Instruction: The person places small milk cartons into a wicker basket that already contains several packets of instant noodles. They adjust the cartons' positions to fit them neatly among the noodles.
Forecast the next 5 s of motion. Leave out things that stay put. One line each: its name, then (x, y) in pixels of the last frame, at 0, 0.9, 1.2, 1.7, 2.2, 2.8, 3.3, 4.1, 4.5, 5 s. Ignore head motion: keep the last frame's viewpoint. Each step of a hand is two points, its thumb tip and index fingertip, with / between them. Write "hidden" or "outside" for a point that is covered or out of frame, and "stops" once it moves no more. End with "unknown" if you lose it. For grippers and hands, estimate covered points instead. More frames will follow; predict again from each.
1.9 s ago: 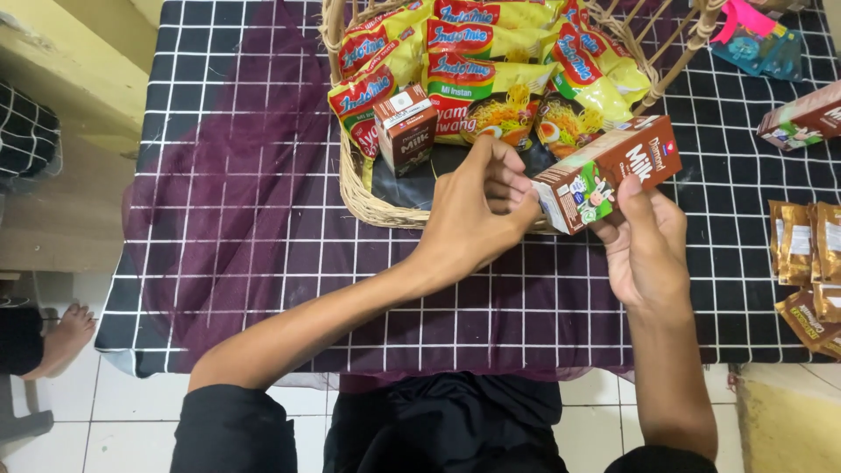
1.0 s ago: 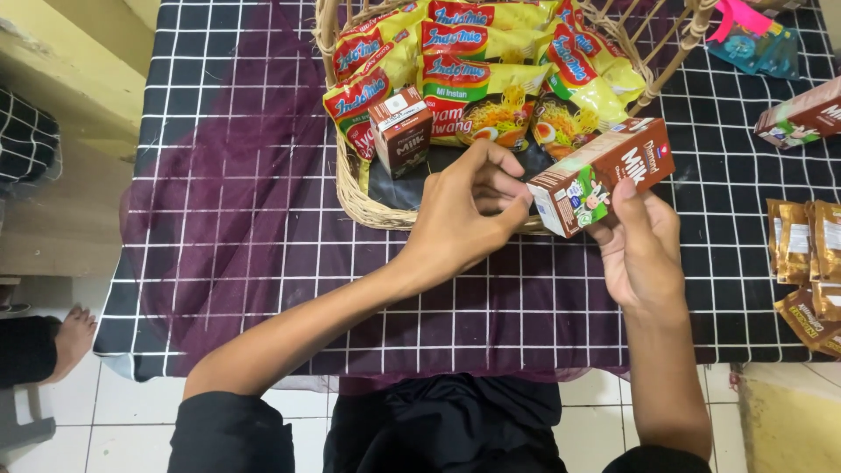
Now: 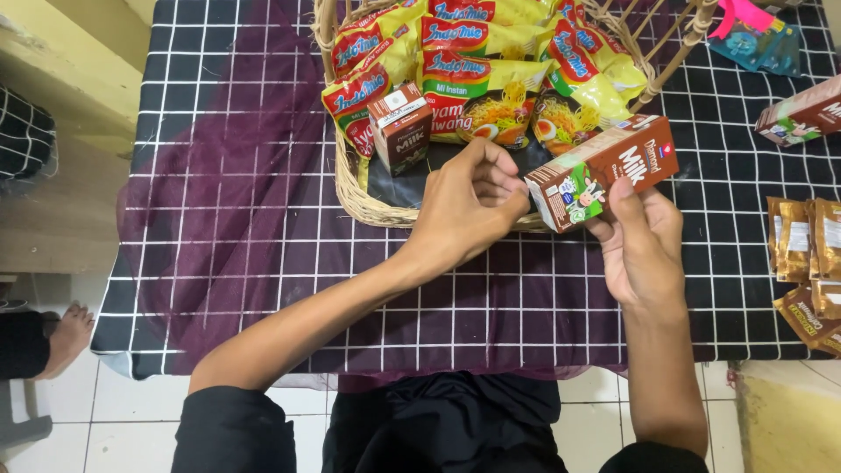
brown chocolate milk carton: (602, 172) (606, 173) (605, 172) (597, 173) (598, 176) (665, 164) (639, 149) (566, 149) stops
left hand: (522, 197)/(512, 175) (523, 202)/(518, 172) (521, 199)/(516, 173) (515, 205)/(510, 179) (498, 212)/(504, 197) (224, 197)/(184, 191) (24, 292)/(18, 274) (45, 273)/(45, 270) (34, 272)/(37, 259) (43, 262)/(57, 268)
right hand: (624, 176)/(604, 158) (634, 172)/(603, 165) (631, 169)/(600, 166) (624, 171)/(594, 171) (625, 185)/(600, 162) (697, 175)/(674, 145) (639, 166)/(665, 122) (553, 173)/(594, 127) (548, 181)/(589, 127) (548, 179)/(591, 125)

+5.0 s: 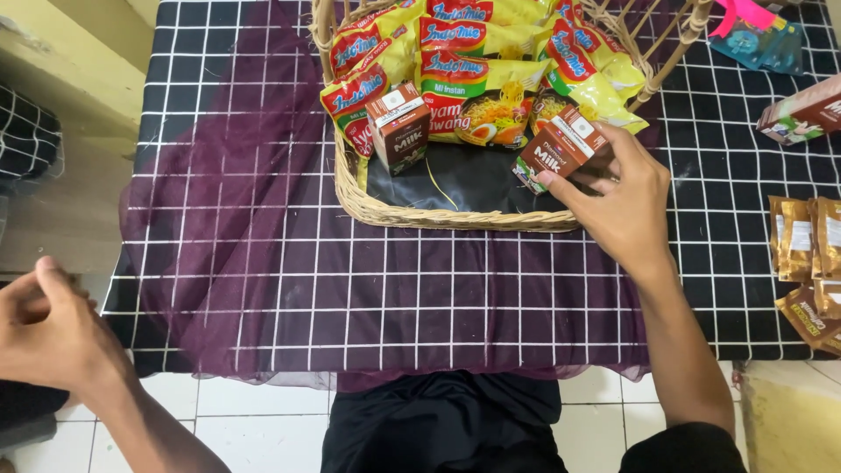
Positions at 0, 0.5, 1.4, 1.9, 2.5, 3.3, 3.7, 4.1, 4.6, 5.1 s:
left hand: (43, 262)/(57, 269) (127, 182)/(105, 197) (398, 139)/(380, 100) (399, 137)/(383, 102) (343, 123)/(318, 88) (403, 131)/(382, 120) (473, 108)/(520, 65) (494, 109)/(538, 78) (477, 120)/(538, 68) (428, 136)/(433, 110)
right hand: (541, 180)/(584, 126) (542, 179)/(583, 125) (544, 173)/(595, 124) (539, 173)/(590, 116) (607, 136)/(635, 115) (599, 146)/(648, 145) (555, 177)/(597, 126) (544, 171)/(581, 172) (550, 169)/(581, 167) (549, 169)/(577, 153)

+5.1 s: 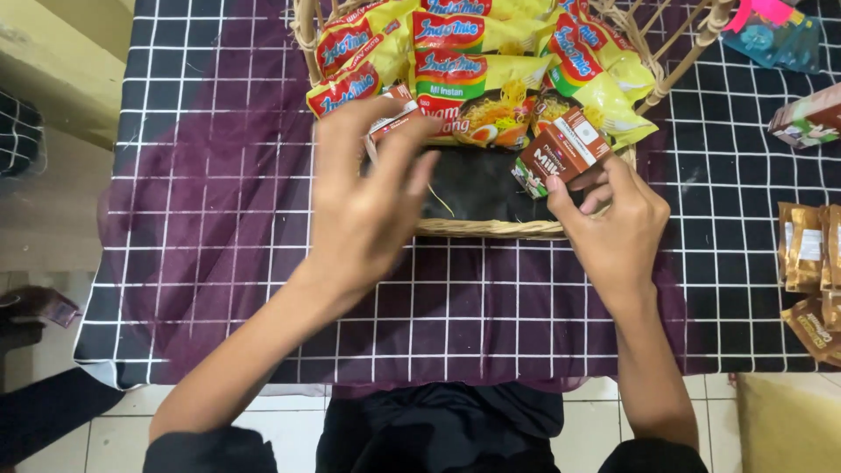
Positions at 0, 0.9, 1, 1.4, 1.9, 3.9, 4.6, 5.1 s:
brown chocolate milk carton: (561, 152) (565, 150) (566, 151) (564, 153) (566, 155) (584, 152) stops
brown chocolate milk carton: (396, 129) (389, 130) (388, 132) (388, 135) (388, 132) (413, 141) (405, 135) (396, 137)
brown chocolate milk carton: (809, 118) (809, 118) (809, 118) (809, 118) (809, 118) (817, 127) (697, 150) (535, 182)
left hand: (425, 145)/(430, 119) (390, 168)/(359, 124) (389, 168)/(359, 126) (389, 171)/(361, 127) (390, 165)/(361, 120) (410, 176)/(386, 124) (411, 172)/(380, 122) (395, 173)/(367, 140)
right hand: (554, 176)/(584, 159) (556, 176)/(588, 160) (557, 177)/(590, 163) (557, 180)/(591, 174) (557, 180)/(589, 175) outside unknown

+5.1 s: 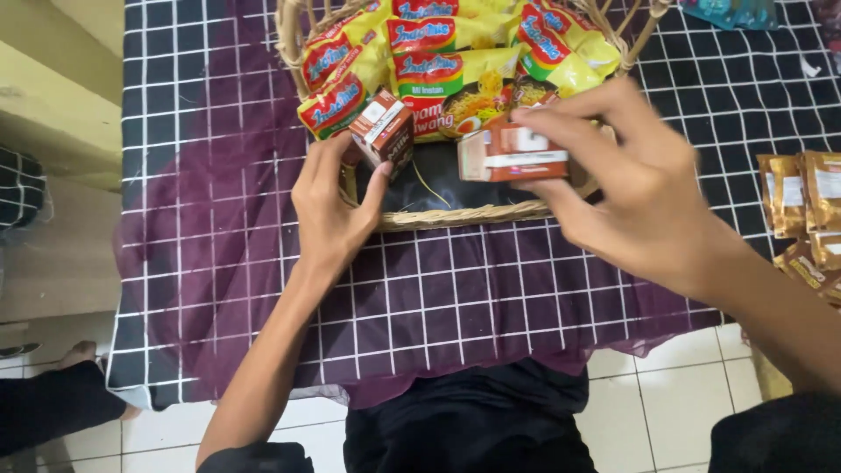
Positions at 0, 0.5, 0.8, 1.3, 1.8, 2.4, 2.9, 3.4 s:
brown chocolate milk carton: (559, 121) (559, 121) (559, 121) (541, 135) stops
brown chocolate milk carton: (515, 152) (460, 155) (461, 155) (471, 149) (472, 144) (468, 150) stops
left hand: (386, 164)/(356, 137) (379, 164)/(353, 135) (380, 165)/(353, 134) (470, 181)/(475, 141) (471, 160)/(478, 128) (388, 171)/(344, 128) (376, 169)/(347, 123) (379, 170)/(346, 121)
right hand: (521, 169)/(527, 115) (456, 177)/(457, 126) (455, 188)/(456, 116) (539, 160)/(547, 102) (529, 165)/(556, 108) (526, 160)/(561, 128) (529, 161)/(561, 129) (530, 160)/(566, 108)

